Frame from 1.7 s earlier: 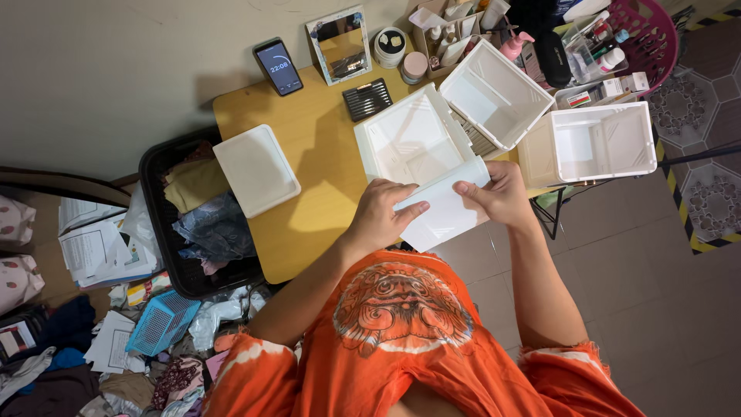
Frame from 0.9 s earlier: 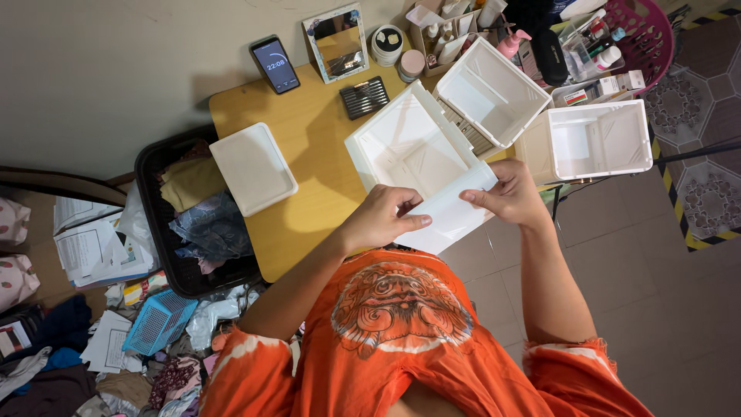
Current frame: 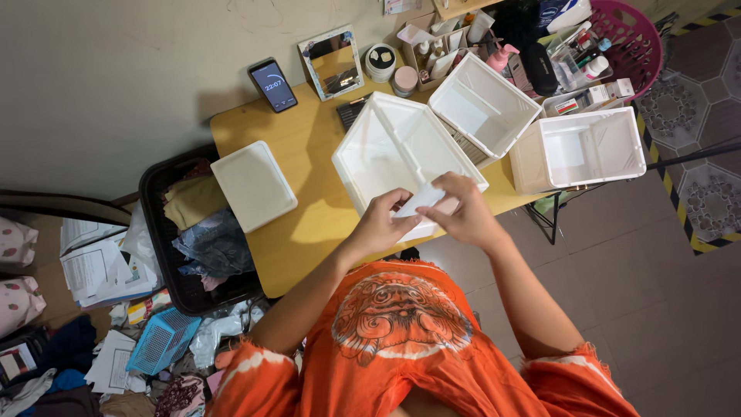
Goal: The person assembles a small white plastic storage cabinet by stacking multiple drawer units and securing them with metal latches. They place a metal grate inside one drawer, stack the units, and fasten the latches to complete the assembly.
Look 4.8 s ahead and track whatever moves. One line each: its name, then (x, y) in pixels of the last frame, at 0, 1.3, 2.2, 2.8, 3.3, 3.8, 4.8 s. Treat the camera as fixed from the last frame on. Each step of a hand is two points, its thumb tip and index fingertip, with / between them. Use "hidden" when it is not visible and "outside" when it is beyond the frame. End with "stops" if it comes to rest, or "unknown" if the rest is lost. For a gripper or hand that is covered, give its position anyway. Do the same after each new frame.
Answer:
white plastic cabinet box: (405, 162) (411, 199) (410, 201) stops
left hand: (420, 217)/(416, 206) (378, 197)/(367, 198) (378, 216)/(383, 229) (381, 221)/(388, 232) (383, 228)/(389, 237) (355, 218)/(361, 218) (338, 165)/(336, 163)
right hand: (421, 212)/(433, 194) (428, 176)/(431, 143) (435, 204)/(451, 177) (434, 198)/(441, 168) (425, 198)/(443, 166) (424, 214)/(453, 187) (384, 140)/(383, 134)

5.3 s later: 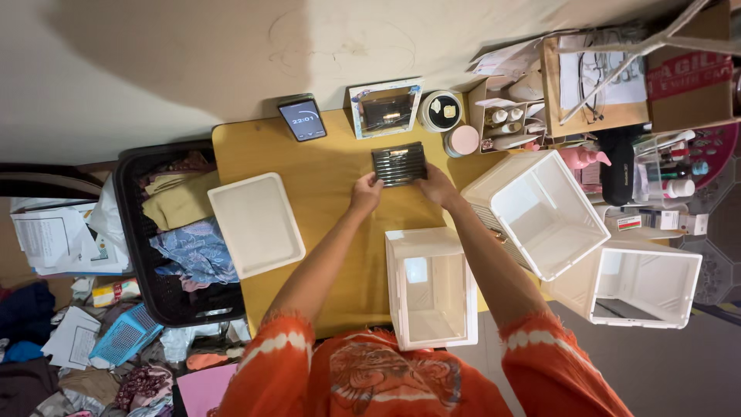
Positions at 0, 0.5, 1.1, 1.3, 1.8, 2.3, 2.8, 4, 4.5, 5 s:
ribbed translucent door panel: (399, 163) (399, 165) (385, 271) (379, 313) (373, 356) (413, 350) (441, 304) (442, 276) stops
left hand: (385, 175)/(386, 172) (376, 175)/(370, 162) (360, 252)/(363, 241) (368, 283)/(374, 275) (382, 320)/(391, 310) (424, 319)/(429, 307) (400, 270)/(394, 258) (404, 262)/(411, 259) stops
right hand: (416, 180)/(416, 164) (417, 190)/(416, 182) (404, 306)/(415, 279) (395, 331)/(405, 313) (394, 363)/(392, 358) (440, 345)/(434, 346) (472, 303)/(463, 307) (467, 284)/(460, 286) stops

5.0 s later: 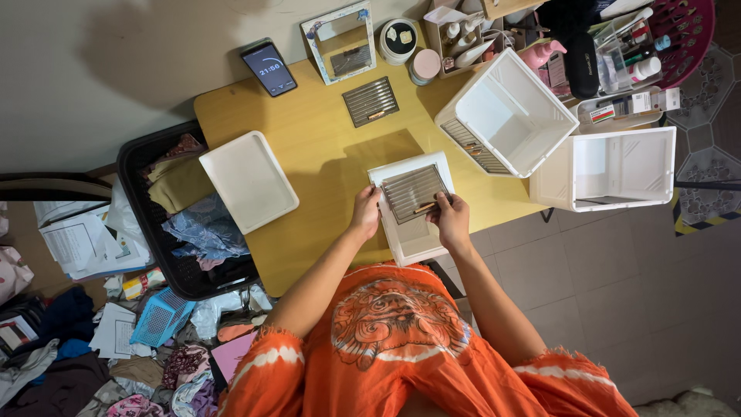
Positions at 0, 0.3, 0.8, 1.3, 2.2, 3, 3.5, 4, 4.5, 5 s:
ribbed translucent door panel: (416, 193) (415, 192) (414, 188) (419, 189) (417, 187) (416, 187) (414, 186) (413, 186) (409, 184) (400, 184)
left hand: (378, 188)/(387, 185) (378, 188)/(387, 186) (382, 187)/(388, 185) (386, 188)/(391, 185) (384, 187)/(386, 187) (381, 187)/(389, 186) (381, 187)/(389, 192) (382, 191)/(385, 189) (383, 196)/(385, 196) (359, 175)/(352, 168)
right hand: (440, 193)/(434, 199) (441, 192)/(435, 197) (440, 190)/(434, 195) (414, 190)/(415, 190) (412, 186)/(415, 191) (411, 186)/(415, 188) (410, 185)/(408, 189) (420, 197)/(420, 201) (421, 202)/(421, 209) (418, 182)/(424, 179)

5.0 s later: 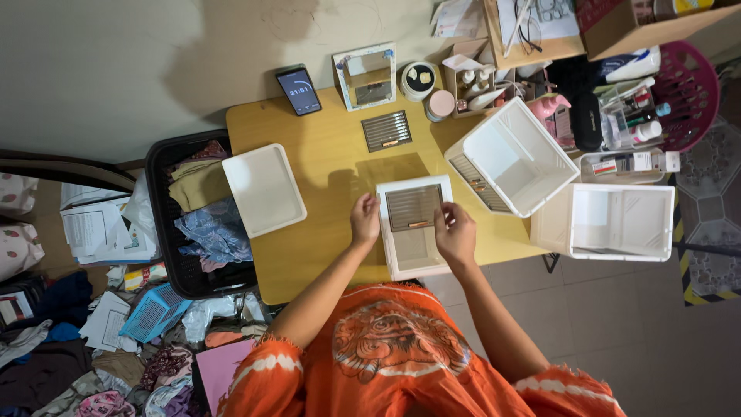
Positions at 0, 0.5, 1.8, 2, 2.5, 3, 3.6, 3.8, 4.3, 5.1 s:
ribbed translucent door panel: (387, 131) (387, 131) (378, 168) (382, 203) (413, 234) (427, 256) (412, 300) (405, 314) (461, 275) (428, 255)
left hand: (377, 200)/(370, 193) (372, 173)/(367, 167) (360, 193)/(357, 181) (361, 220)/(355, 207) (386, 244)/(376, 229) (396, 265)/(391, 242) (390, 279)/(399, 267) (403, 289)/(419, 282) (441, 287)/(434, 262) (410, 257)/(409, 253)
right hand: (436, 209)/(441, 207) (413, 153)/(417, 143) (400, 169)/(401, 154) (405, 208)/(405, 197) (435, 242)/(433, 231) (457, 274)/(454, 260) (440, 323)/(461, 300) (430, 315)/(442, 287) (476, 282)/(478, 278) (471, 278)/(478, 264)

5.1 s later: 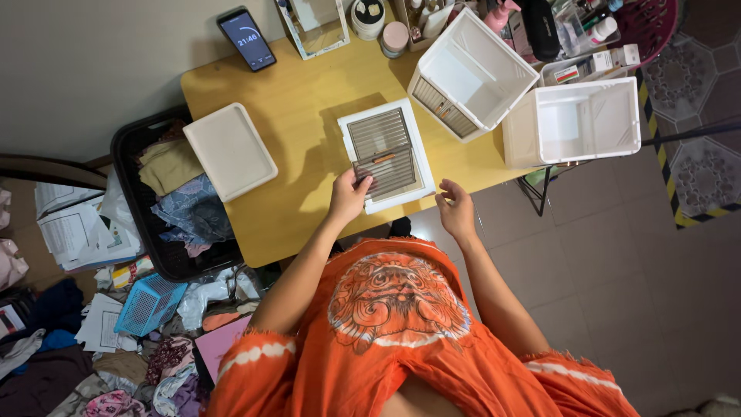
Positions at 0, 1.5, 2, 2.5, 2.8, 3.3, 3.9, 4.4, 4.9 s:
left hand: (370, 178)/(370, 175) (384, 178)/(383, 174) (385, 178)/(380, 174) (371, 186)/(377, 180) (374, 193)/(377, 184) (379, 194)/(381, 186) (379, 194)/(380, 185) stops
right hand: (439, 195)/(445, 180) (428, 197)/(432, 180) (392, 184)/(383, 148) (396, 184)/(393, 164) stops

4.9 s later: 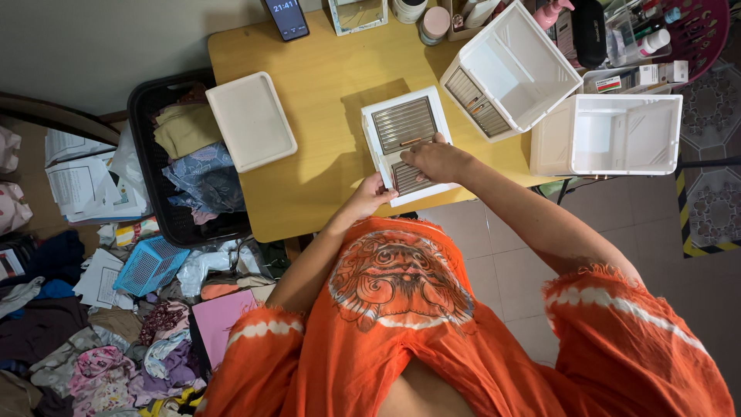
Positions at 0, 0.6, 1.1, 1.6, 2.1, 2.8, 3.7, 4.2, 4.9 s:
left hand: (396, 193)/(397, 182) (392, 190)/(395, 179) (395, 192)/(398, 180) (396, 193)/(397, 179) (398, 194)/(398, 183) (397, 194)/(398, 176) (397, 183)/(397, 176) (396, 178)/(394, 177) (389, 187)/(386, 178)
right hand: (419, 179)/(412, 163) (417, 177)/(409, 158) (418, 177)/(413, 160) (419, 177)/(411, 159) (419, 177)/(412, 158) (419, 176)/(413, 161) (415, 179)/(402, 151) (408, 178)/(424, 144) (438, 171)/(449, 159)

